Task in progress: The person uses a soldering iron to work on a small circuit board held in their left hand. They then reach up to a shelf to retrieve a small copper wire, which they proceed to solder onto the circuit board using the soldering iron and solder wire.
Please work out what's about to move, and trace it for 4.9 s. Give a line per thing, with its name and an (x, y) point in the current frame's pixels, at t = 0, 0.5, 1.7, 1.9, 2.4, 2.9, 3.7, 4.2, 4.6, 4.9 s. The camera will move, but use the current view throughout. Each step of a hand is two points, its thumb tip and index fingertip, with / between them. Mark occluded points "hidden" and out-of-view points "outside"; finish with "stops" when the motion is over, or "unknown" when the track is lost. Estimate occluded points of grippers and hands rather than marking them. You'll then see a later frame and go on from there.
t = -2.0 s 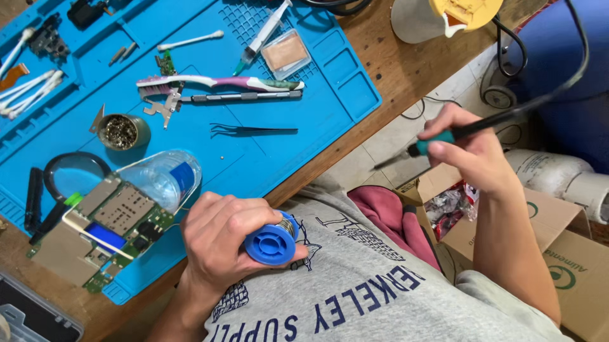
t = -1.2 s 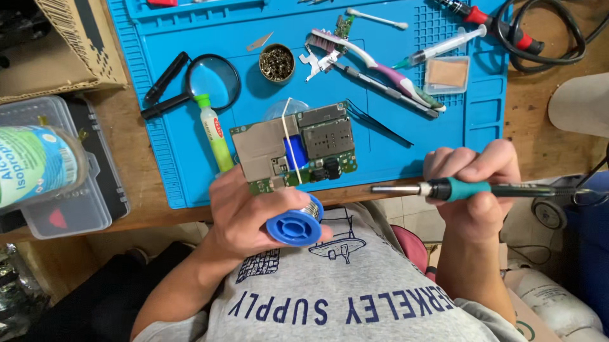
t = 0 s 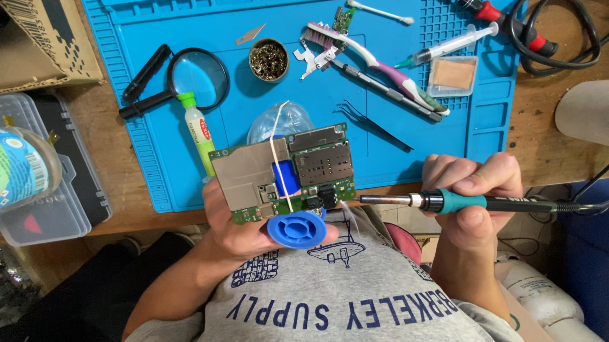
soldering iron with teal grip: (459, 201) (459, 204) (483, 199) (592, 242) (579, 188) outside outside outside outside outside
blue solder wire spool: (298, 228) (300, 220) (252, 232) (180, 199) (162, 160) (155, 161) (143, 164) stops
circuit board rubber-banded to a plastic bottle: (284, 174) (284, 174) (284, 174) (284, 174) (284, 174) (284, 174) (284, 174) (284, 174) (292, 170) (298, 167)
left hand: (337, 233)/(294, 180) (337, 235)/(302, 199) (279, 272)/(250, 228) (196, 236)/(138, 202) (156, 176)/(83, 154) (131, 214)/(74, 189) outside (234, 215)/(109, 113) (278, 176)/(219, 101) (277, 175)/(250, 109)
right hand: (470, 213)/(464, 191) (467, 216)/(464, 193) (518, 215)/(491, 183) outside outside/(595, 176) outside/(586, 204) outside/(562, 111) outside unknown

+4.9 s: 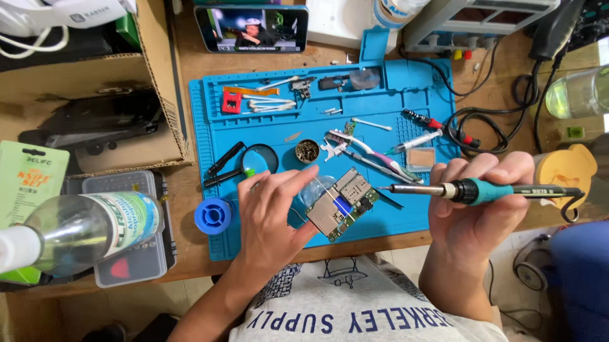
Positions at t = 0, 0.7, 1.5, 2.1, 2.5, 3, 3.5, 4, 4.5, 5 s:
soldering iron with teal grip: (485, 192) (517, 200) (503, 189) (528, 192) (494, 218) (478, 228) (468, 225) (473, 230) (468, 226) (467, 226)
left hand: (327, 209)/(313, 172) (328, 208)/(303, 172) (321, 246)/(271, 149) (314, 223)/(298, 160) (330, 213)/(307, 162) (323, 215)/(314, 176) stops
right hand: (517, 199)/(492, 181) (556, 213)/(527, 193) (528, 197)/(506, 182) (546, 206)/(523, 185) (529, 222)/(502, 209) (507, 230)/(490, 223) (485, 217)/(461, 227) (479, 231)/(474, 233) (487, 225)/(469, 231) (486, 223)/(467, 231)

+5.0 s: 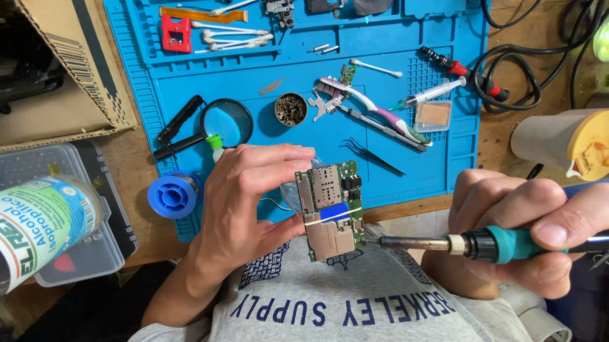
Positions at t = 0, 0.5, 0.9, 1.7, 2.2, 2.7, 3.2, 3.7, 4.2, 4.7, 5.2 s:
right hand: (552, 254)/(508, 244) (543, 251)/(512, 247) (549, 250)/(507, 246) (512, 249)/(506, 246) (536, 253)/(506, 247) (551, 258)/(516, 246) (552, 256)/(505, 245) (551, 256)/(532, 246) (531, 248)/(509, 246) (522, 248)/(510, 242) (544, 253)/(530, 245)

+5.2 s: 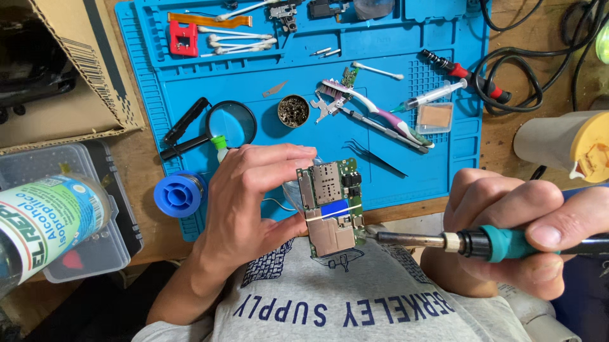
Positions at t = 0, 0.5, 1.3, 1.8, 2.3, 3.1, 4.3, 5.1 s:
soldering iron with teal grip: (505, 243) (515, 253) (507, 258) (506, 256) (507, 255) (511, 254) (563, 246) (523, 216)
circuit board rubber-banded to a plastic bottle: (331, 208) (332, 208) (333, 207) (332, 208) (332, 208) (332, 207) (332, 209) (315, 168)
left hand: (313, 222)/(301, 168) (317, 222)/(302, 170) (317, 220)/(302, 171) (320, 220)/(301, 170) (318, 221)/(301, 171) (318, 222)/(301, 169) (318, 220)/(301, 171) (307, 198)/(277, 165)
right hand: (538, 250)/(525, 243) (560, 266)/(510, 247) (547, 274)/(515, 255) (543, 280)/(526, 255) (547, 274)/(512, 253) (551, 274)/(514, 249) outside/(562, 245) (546, 244)/(538, 215)

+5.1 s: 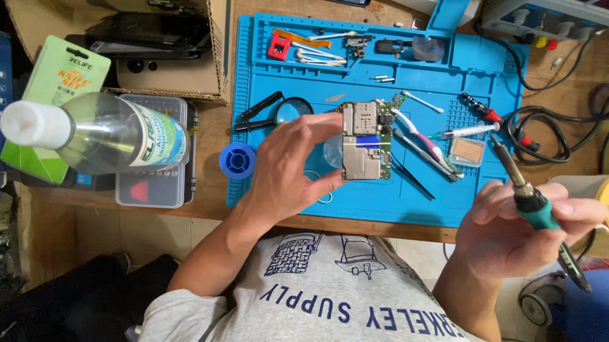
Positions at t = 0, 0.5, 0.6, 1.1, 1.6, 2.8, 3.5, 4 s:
soldering iron with teal grip: (538, 211) (523, 190) (524, 184) (493, 163) (507, 156) (565, 138) (556, 134) (581, 143)
circuit board rubber-banded to a plastic bottle: (364, 142) (368, 155) (370, 164) (367, 169) (361, 169) (375, 177) stops
left hand: (349, 171)/(338, 128) (338, 187)/(341, 134) (338, 192)/(340, 140) (330, 184)/(340, 137) (335, 189)/(337, 130) (334, 176)/(348, 133) (330, 137)/(323, 59) (350, 8)/outside
right hand: (556, 233)/(552, 213) (541, 201)/(540, 193) (540, 194)/(539, 189) (521, 175)/(510, 165) (536, 173)/(528, 159) (592, 183)/(582, 134) (577, 170)/(581, 148) (600, 188)/(593, 165)

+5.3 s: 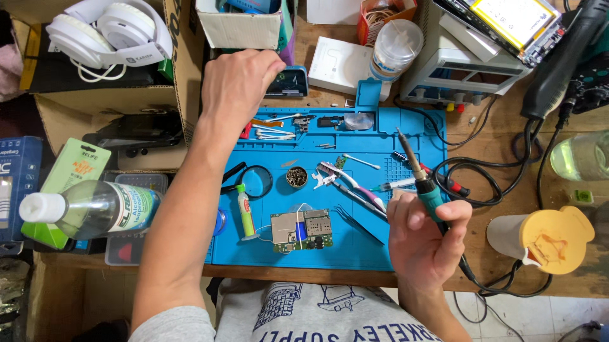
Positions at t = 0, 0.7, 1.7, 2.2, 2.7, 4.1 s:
soldering iron with teal grip: (430, 199) (420, 195) (412, 197) (410, 196) (409, 197) (405, 182)
blue smartphone playing a video: (281, 83) (277, 85) (274, 86) (277, 92) (282, 101) (265, 89)
left hand: (284, 65)/(269, 68) (281, 61)/(266, 68) (280, 57)/(266, 65) (288, 59)/(271, 70) (293, 66)/(273, 88) (239, 55)/(231, 56)
right hand: (461, 228)/(437, 218) (452, 224)/(430, 216) (443, 224)/(422, 216) (441, 225)/(419, 217) (442, 224)/(419, 218) (435, 202)/(412, 198)

